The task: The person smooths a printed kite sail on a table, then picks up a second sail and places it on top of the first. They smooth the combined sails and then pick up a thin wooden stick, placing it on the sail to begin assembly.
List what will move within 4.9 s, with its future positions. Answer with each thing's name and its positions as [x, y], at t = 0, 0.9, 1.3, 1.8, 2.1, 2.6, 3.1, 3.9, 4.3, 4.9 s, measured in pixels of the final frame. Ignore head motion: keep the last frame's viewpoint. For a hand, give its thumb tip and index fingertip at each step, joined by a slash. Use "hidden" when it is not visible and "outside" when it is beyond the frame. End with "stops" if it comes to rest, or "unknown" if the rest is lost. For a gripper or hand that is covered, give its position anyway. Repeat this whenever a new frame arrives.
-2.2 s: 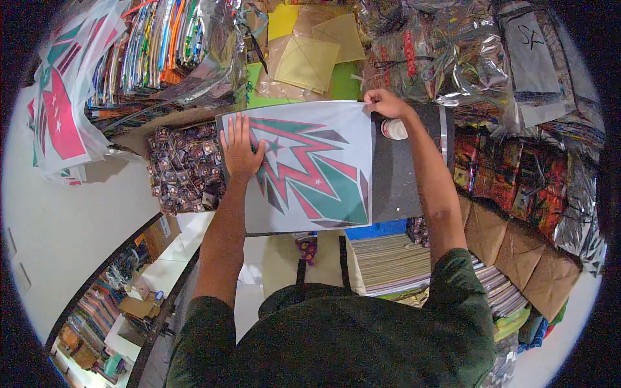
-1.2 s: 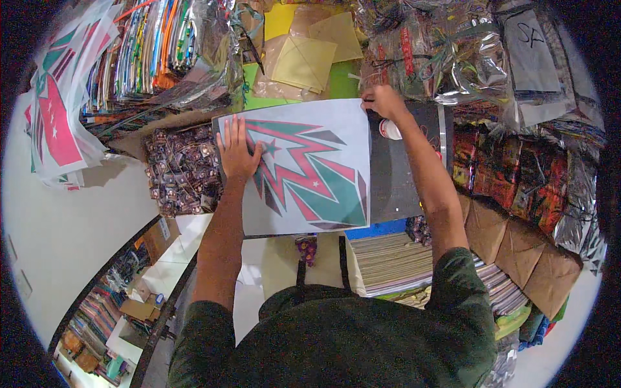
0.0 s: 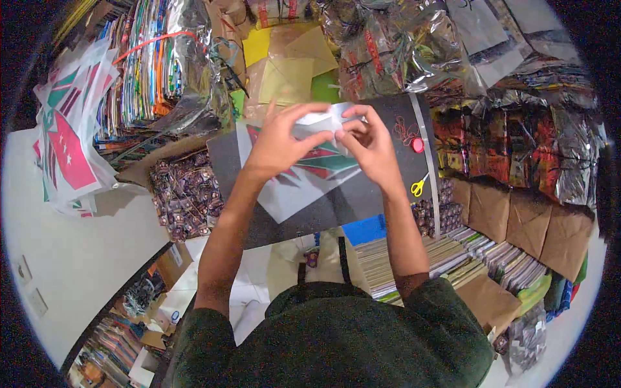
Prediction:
white kite sail with red and green star print: [299, 167] [307, 186] [288, 194] [287, 178] stops
left hand: [328, 137]/[318, 108] [347, 171]/[341, 156] [287, 138]/[284, 132] [259, 153]/[249, 138] [255, 172]/[239, 153] [253, 168]/[234, 148] [255, 169]/[235, 148] unknown
right hand: [338, 135]/[343, 117] [365, 137]/[361, 139] [324, 163]/[335, 148] [338, 151]/[345, 150] [322, 153]/[333, 133] [304, 152]/[311, 129] unknown

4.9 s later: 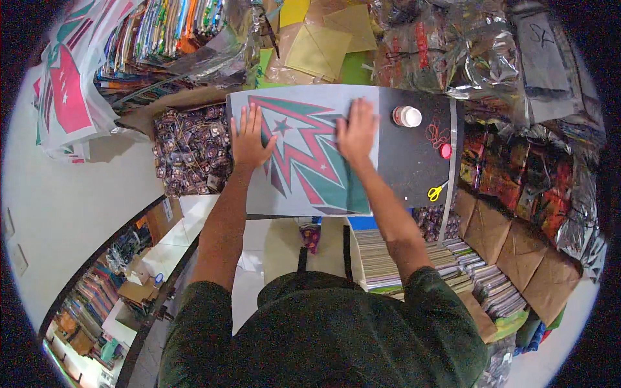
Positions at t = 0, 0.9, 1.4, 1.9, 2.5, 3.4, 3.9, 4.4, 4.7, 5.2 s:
left hand: [276, 136]/[257, 107] [272, 134]/[256, 107] [318, 167]/[302, 142] [277, 179]/[265, 153] stops
right hand: [336, 122]/[355, 101] [337, 148]/[349, 124] [337, 146]/[350, 123] [336, 147]/[348, 123] [335, 174]/[347, 153] [294, 192]/[299, 169] [337, 190]/[354, 168] [273, 178]/[279, 151] [334, 164]/[351, 142] [278, 172]/[279, 148]

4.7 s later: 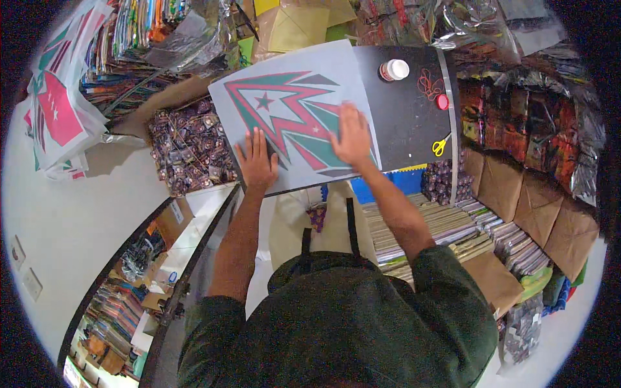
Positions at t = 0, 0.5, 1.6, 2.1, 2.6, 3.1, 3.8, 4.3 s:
right hand: [329, 130]/[342, 105] [273, 147]/[271, 122] [322, 125]/[332, 102] unknown

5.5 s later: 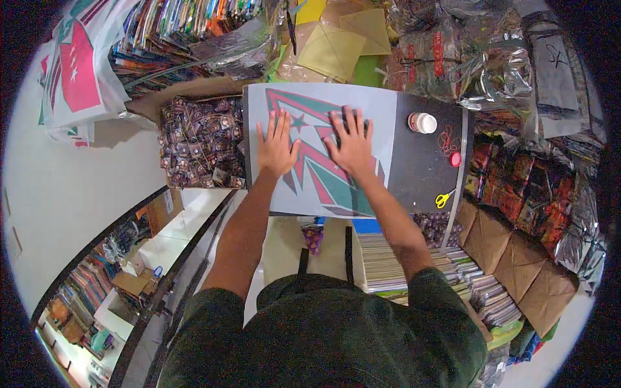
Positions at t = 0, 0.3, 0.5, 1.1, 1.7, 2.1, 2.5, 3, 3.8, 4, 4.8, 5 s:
left hand: [298, 141]/[287, 113] [297, 140]/[284, 113] [278, 134]/[261, 109] [303, 109]/[295, 82] [298, 163]/[287, 135] [295, 160]/[285, 134] [294, 160]/[285, 135] [304, 189]/[295, 165] [302, 188]/[290, 162] [297, 197]/[291, 168] [316, 185]/[313, 179] [331, 200]/[326, 194]
right hand: [331, 135]/[339, 110] [327, 140]/[334, 115] [325, 139]/[334, 114] [327, 138]/[338, 112] [325, 139]/[336, 115] [315, 171]/[325, 148] [367, 185]/[379, 166] [311, 191]/[319, 169] [417, 194]/[435, 189] [384, 196]/[397, 200] [349, 194]/[349, 193] [332, 206]/[338, 200]

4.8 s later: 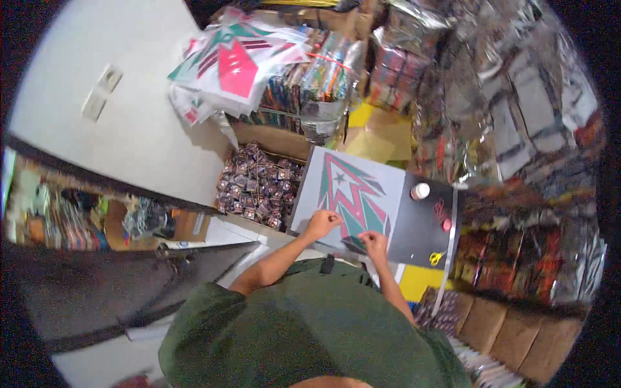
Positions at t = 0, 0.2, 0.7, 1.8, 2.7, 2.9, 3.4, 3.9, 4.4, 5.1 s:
left hand: [341, 220]/[339, 218] [349, 233]/[346, 231] [325, 258]/[325, 257] [280, 258]/[283, 266] [273, 218]/[274, 219] [255, 202]/[256, 205] [255, 196]/[251, 197] [251, 194]/[252, 194] [251, 195]/[252, 195] [234, 198]/[232, 201]
right hand: [362, 235]/[362, 236] [349, 239]/[354, 237] [327, 260]/[335, 248] [281, 269]/[291, 266] [291, 229]/[301, 228] [283, 217]/[292, 218] [263, 200]/[265, 203] [260, 200]/[261, 200] [262, 192]/[262, 192] [266, 192]/[265, 192]

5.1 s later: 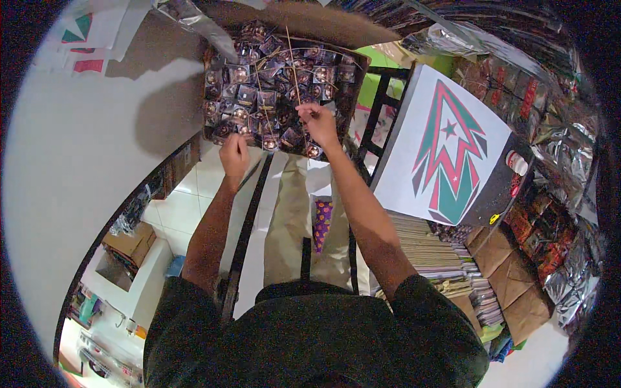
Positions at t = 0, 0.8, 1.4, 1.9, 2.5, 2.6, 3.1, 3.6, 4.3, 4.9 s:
thin bamboo cross-stick kite frame: [296, 85] [276, 93] [265, 90] [299, 98] [389, 245] [421, 260] [479, 279] [490, 275] [486, 222] [502, 235]
left hand: [246, 137]/[245, 141] [260, 65]/[265, 62] [258, 73]/[259, 70] [295, 97]/[294, 87] [412, 286]/[409, 249] [434, 301]/[436, 272] [479, 291]/[487, 273] [491, 281]/[499, 265] [485, 238]/[479, 212] [500, 243]/[491, 221]
right hand: [300, 111]/[297, 109] [299, 116]/[289, 120] [310, 120]/[302, 121] [397, 180]/[388, 174] [487, 247]/[483, 239] [490, 255]/[487, 247] [483, 289]/[489, 278] [486, 283]/[489, 276] [513, 184]/[524, 173] [504, 160]/[507, 155]

